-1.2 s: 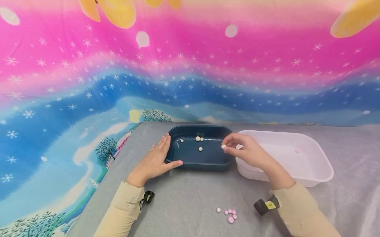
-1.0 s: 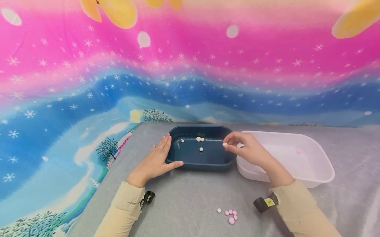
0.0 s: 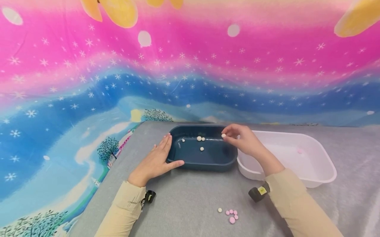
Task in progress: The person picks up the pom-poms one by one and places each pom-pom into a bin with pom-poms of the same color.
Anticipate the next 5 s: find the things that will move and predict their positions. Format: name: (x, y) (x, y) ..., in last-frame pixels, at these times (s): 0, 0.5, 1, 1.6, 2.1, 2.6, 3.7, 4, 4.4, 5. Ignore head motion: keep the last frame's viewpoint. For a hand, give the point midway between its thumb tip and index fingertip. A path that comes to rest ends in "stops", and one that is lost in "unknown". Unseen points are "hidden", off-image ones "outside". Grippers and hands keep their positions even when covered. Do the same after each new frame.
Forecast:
white pom-pom: (224, 136) (224, 133) (202, 157) stops
right hand: (225, 137) (226, 135) (227, 134) (229, 135) (230, 137) (231, 139) (233, 146) (234, 148) (234, 152) (235, 156)

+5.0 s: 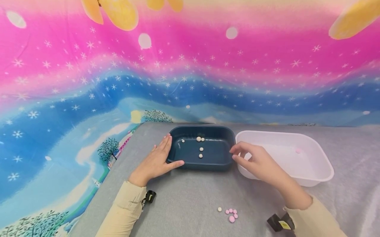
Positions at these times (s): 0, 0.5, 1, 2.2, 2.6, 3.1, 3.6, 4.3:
right hand: (234, 156) (233, 162) (232, 169) (224, 191) (222, 202) (220, 210) (222, 214) (228, 218)

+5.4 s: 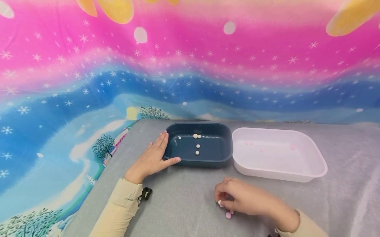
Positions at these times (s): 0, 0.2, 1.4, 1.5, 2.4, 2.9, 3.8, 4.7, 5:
white pom-pom: (220, 202) (219, 200) (223, 195) (224, 194) (221, 181) (218, 175) (214, 162) (210, 152) (208, 148)
right hand: (222, 207) (222, 205) (225, 200) (226, 199) (223, 185) (221, 178) (217, 165) (212, 154) (210, 150)

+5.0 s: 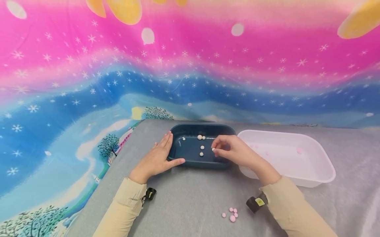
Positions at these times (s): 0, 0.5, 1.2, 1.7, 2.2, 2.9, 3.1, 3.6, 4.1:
white pom-pom: (213, 149) (211, 144) (205, 143) (204, 141) (227, 154) stops
right hand: (215, 152) (213, 147) (207, 145) (205, 143) (207, 142) (231, 135) (241, 132) (263, 136) (285, 141)

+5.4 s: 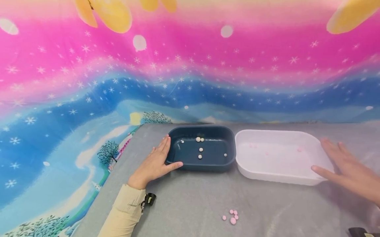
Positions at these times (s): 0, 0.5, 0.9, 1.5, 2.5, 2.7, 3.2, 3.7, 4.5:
left hand: (177, 150) (178, 150) (180, 150) (184, 152) (200, 165) (206, 173) (215, 189) (222, 204) (229, 221)

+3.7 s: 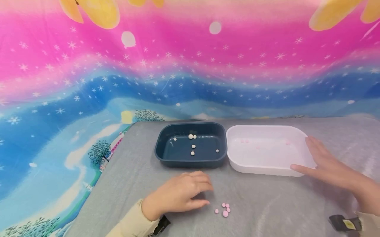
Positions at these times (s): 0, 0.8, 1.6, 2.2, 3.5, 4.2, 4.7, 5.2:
pink pom-pom: (217, 211) (217, 211) (217, 211) (217, 211) (215, 206) (220, 197) (222, 194) (225, 189)
left hand: (214, 199) (221, 215) (220, 216) (220, 216) (218, 211) (223, 201) (224, 197) (228, 192)

